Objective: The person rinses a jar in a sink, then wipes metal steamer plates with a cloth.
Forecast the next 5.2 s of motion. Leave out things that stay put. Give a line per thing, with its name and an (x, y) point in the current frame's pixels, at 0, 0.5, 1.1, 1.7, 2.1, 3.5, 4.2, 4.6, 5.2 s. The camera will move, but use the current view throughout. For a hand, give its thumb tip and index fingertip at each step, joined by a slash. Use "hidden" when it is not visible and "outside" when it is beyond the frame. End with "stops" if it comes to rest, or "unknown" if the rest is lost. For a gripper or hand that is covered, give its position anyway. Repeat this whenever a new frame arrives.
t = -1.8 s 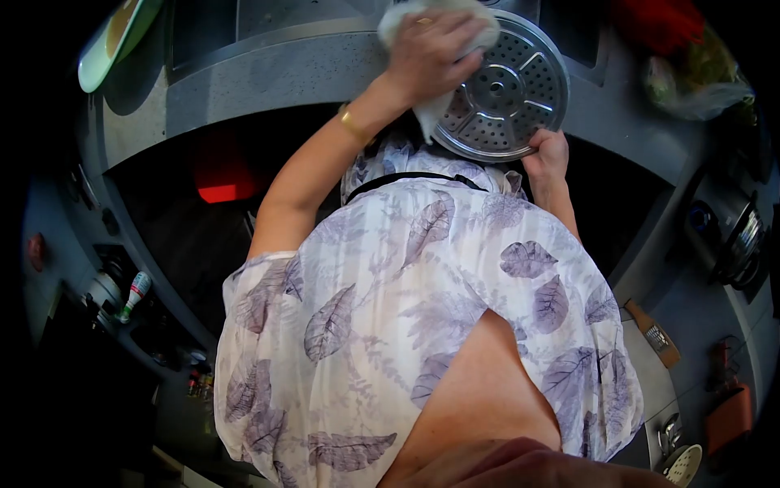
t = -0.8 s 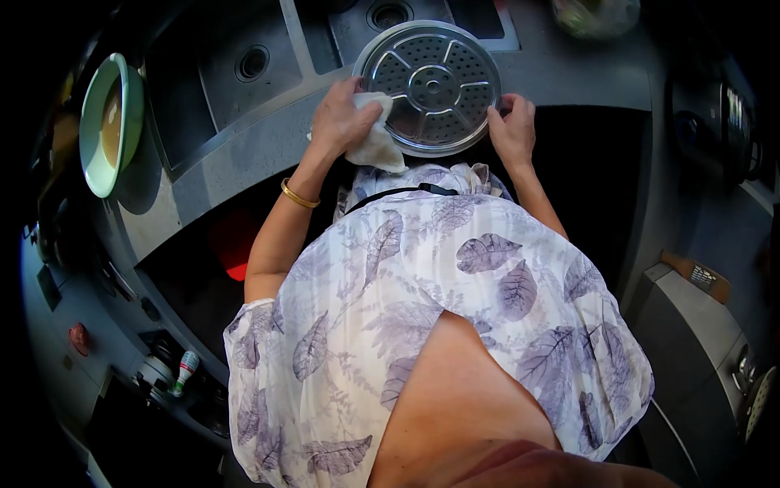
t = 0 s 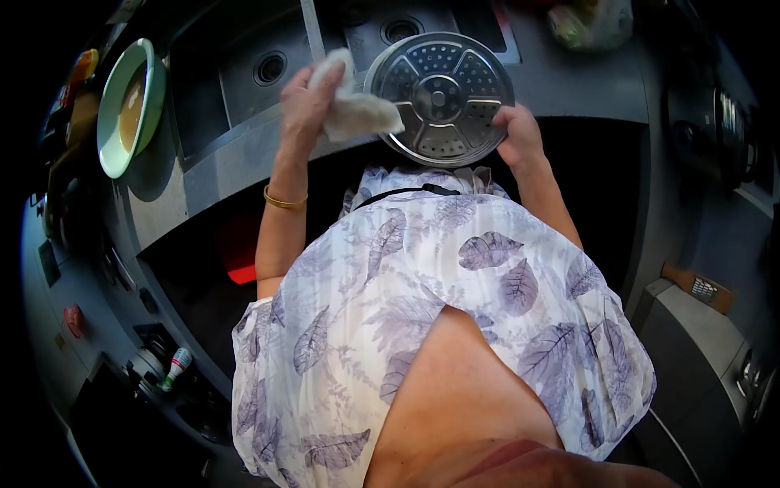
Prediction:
white cloth: (349, 104) (426, 66) (367, 102) (355, 125) (367, 147) (347, 177) (337, 101) (385, 66) (271, 145)
small shiny steel steamer plate: (440, 99) (406, 92) (417, 84) (413, 124) (426, 112) (387, 129) (352, 28) outside (366, 75)
left hand: (349, 70)/(343, 63) (475, 49)/(448, 38) (339, 62)/(337, 66) (380, 94)/(358, 77) (351, 116)/(350, 114) (317, 166)/(332, 156) (285, 99)/(301, 93) (328, 62)/(348, 57) (284, 86)/(269, 62)
right hand: (494, 117)/(487, 98) (473, 99)/(459, 70) (501, 92)/(476, 53) (476, 101)/(445, 92) (493, 100)/(466, 80) (413, 68)/(414, 84) outside outside outside

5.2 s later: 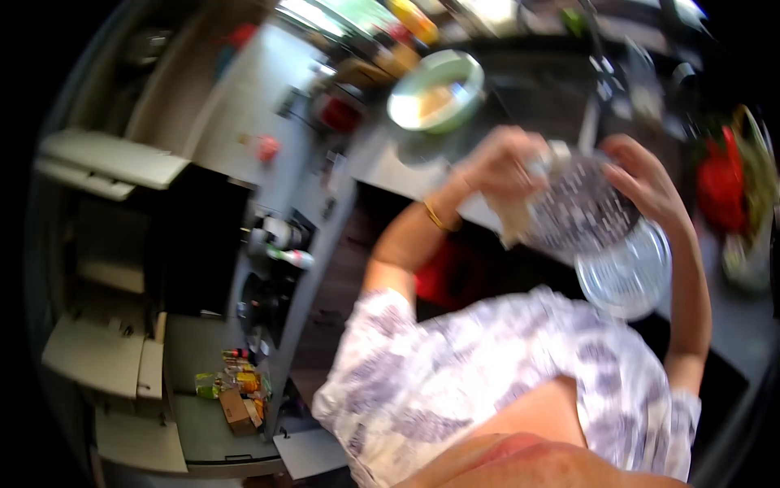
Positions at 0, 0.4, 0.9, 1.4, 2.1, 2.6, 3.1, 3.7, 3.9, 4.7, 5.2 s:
white cloth: (520, 201) (523, 206) (534, 214) (646, 238) (619, 208) (610, 219) (626, 259) (535, 233) (625, 224) (537, 231) (558, 297)
small shiny steel steamer plate: (579, 205) (587, 210) (675, 173) (638, 211) (641, 209) (634, 221) (661, 208) (612, 211) (586, 221) (663, 273) (698, 326)
large dull aluminium steamer plate: (624, 266) (624, 266) (624, 266) (624, 266) (624, 266) (624, 266) (624, 266) (624, 266) (624, 266) (624, 266) (646, 278)
left hand: (544, 182)/(545, 165) (534, 177)/(533, 175) (525, 197)/(530, 181) (650, 279)/(672, 255) (617, 240)/(634, 209) (609, 225)/(610, 195) (618, 274)/(626, 252) (525, 219)/(523, 195) (621, 246)/(632, 218) (536, 195)/(543, 202) (587, 271)/(586, 285)
right hand: (609, 169)/(609, 157) (615, 167)/(612, 177) (661, 176)/(649, 179) (625, 204)/(603, 205) (612, 215)/(603, 201) (611, 231)/(616, 210) (627, 220)/(610, 215) (656, 215)/(654, 223) (637, 229)/(635, 223) (704, 307)/(701, 299) (711, 369)/(710, 362)

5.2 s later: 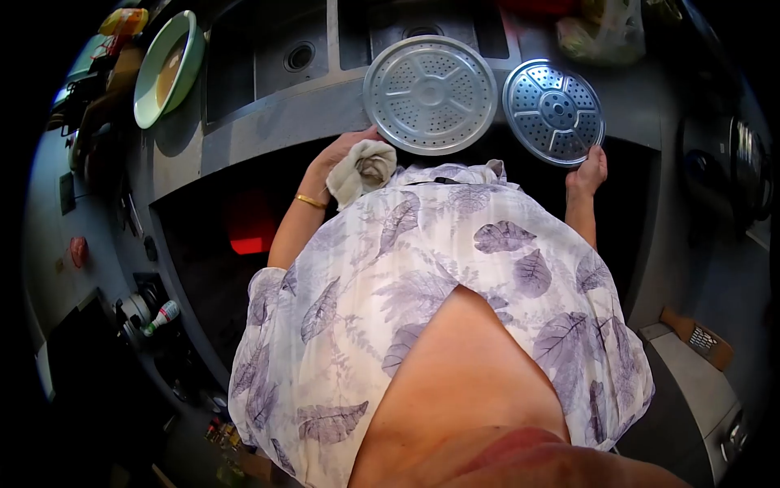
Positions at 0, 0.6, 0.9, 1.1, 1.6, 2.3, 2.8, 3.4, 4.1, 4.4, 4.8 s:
white cloth: (362, 171) (352, 174) (311, 164) (326, 102) (357, 104) (251, 143) (299, 131) (306, 117) (244, 100) (282, 116) (363, 140)
small shiny steel steamer plate: (555, 111) (529, 102) stops
large dull aluminium steamer plate: (430, 94) (403, 71) (399, 81) (381, 102) (380, 133) (292, 178) (337, 162) (330, 93) (286, 134) (293, 79) (290, 2)
left hand: (376, 126)/(386, 139) (363, 125)/(373, 140) (289, 118)/(308, 132) (318, 87)/(318, 71) (365, 63)/(349, 58) (271, 123)/(248, 115) (341, 102)/(311, 89) (279, 93)/(282, 106) (261, 71)/(240, 69) (250, 96)/(255, 106) (336, 96)/(336, 102)
right hand: (598, 146)/(592, 140) (519, 93)/(508, 75) (454, 95)/(448, 79) (437, 102)/(425, 84) (450, 137)/(428, 119) (381, 88)/(359, 38) (374, 112)/(373, 108) (389, 76)/(380, 61) (322, 76)/(322, 77) (346, 33)/(342, 29) outside

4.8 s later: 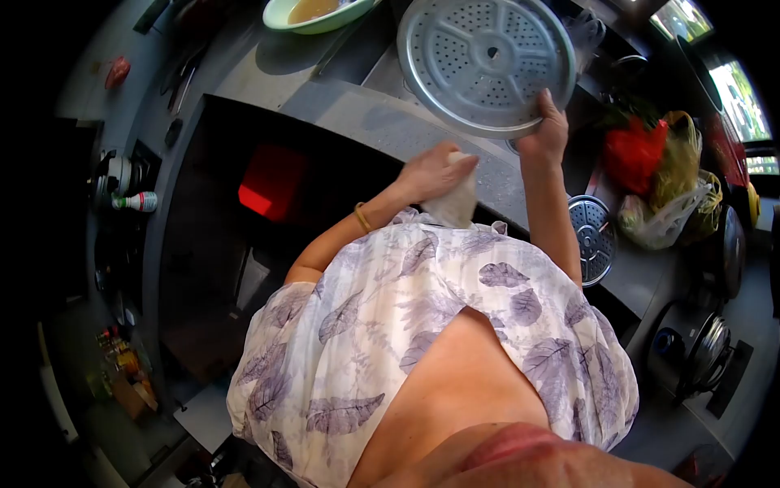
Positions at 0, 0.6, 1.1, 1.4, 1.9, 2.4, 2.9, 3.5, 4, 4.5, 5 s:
white cloth: (455, 195) (433, 87) (425, 55) (429, 133) (316, 109) (319, 184) (309, 140) (426, 55) (481, 81) (451, 145) (488, 87)
large dull aluminium steamer plate: (489, 55) (461, 88) (437, 108) (426, 73) (400, 76) (371, 107) (422, 115) (436, 120) (429, 113) (459, 85) (436, 120)
left hand: (465, 150)/(452, 152) (432, 85)/(426, 56) (443, 64)/(433, 41) (449, 142)/(447, 115) (280, 94)/(306, 82) (304, 132)/(329, 123) (295, 115)/(307, 113) (431, 49)/(428, 40) (484, 94)/(487, 80) (464, 159)/(477, 146) (502, 86)/(508, 76)
right hand: (545, 92)/(543, 81) (506, 117)/(507, 98) (495, 143)/(495, 117) (489, 122)/(488, 84) (462, 124)/(450, 98) (487, 116)/(487, 80) (474, 141)/(458, 115) (478, 176)/(469, 137) (483, 165)/(475, 122) (506, 148)/(506, 108) (495, 177)/(487, 136)

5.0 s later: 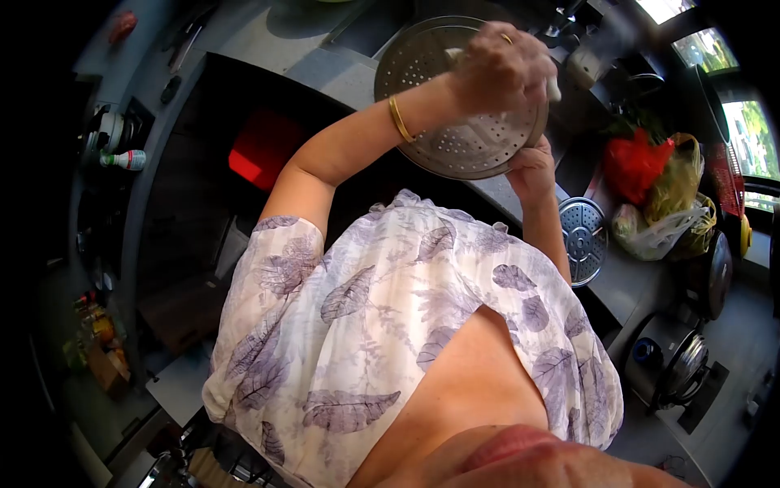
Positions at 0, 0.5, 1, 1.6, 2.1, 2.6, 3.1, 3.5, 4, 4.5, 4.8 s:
white cloth: (524, 76) (451, 61) (400, 95) (481, 66) (450, 79) (422, 95) (397, 124) (410, 171) (428, 127) (482, 72) (489, 99)
large dull aluminium steamer plate: (461, 98) (484, 110) (503, 144) (491, 153) (480, 156) (473, 160) (474, 160) (492, 169) (497, 152) (489, 157) (483, 161)
left hand: (538, 78)/(545, 70) (452, 49)/(446, 36) (415, 71)/(418, 73) (517, 50)/(511, 60) (489, 82)/(477, 83) (458, 94)/(443, 92) (423, 114)/(409, 117) (433, 157)/(423, 163) (451, 113)/(447, 114) (510, 81)/(495, 74) (518, 118)/(517, 106)
right hand: (510, 162)/(509, 121) (536, 176)/(537, 133) (563, 196)/(556, 155) (559, 181)/(545, 150) (533, 164)/(526, 150) (530, 169)/(521, 154) (532, 171)/(524, 157) (544, 189)/(537, 175) (556, 155)/(567, 138) (517, 142)/(521, 142) (512, 148)/(516, 146)

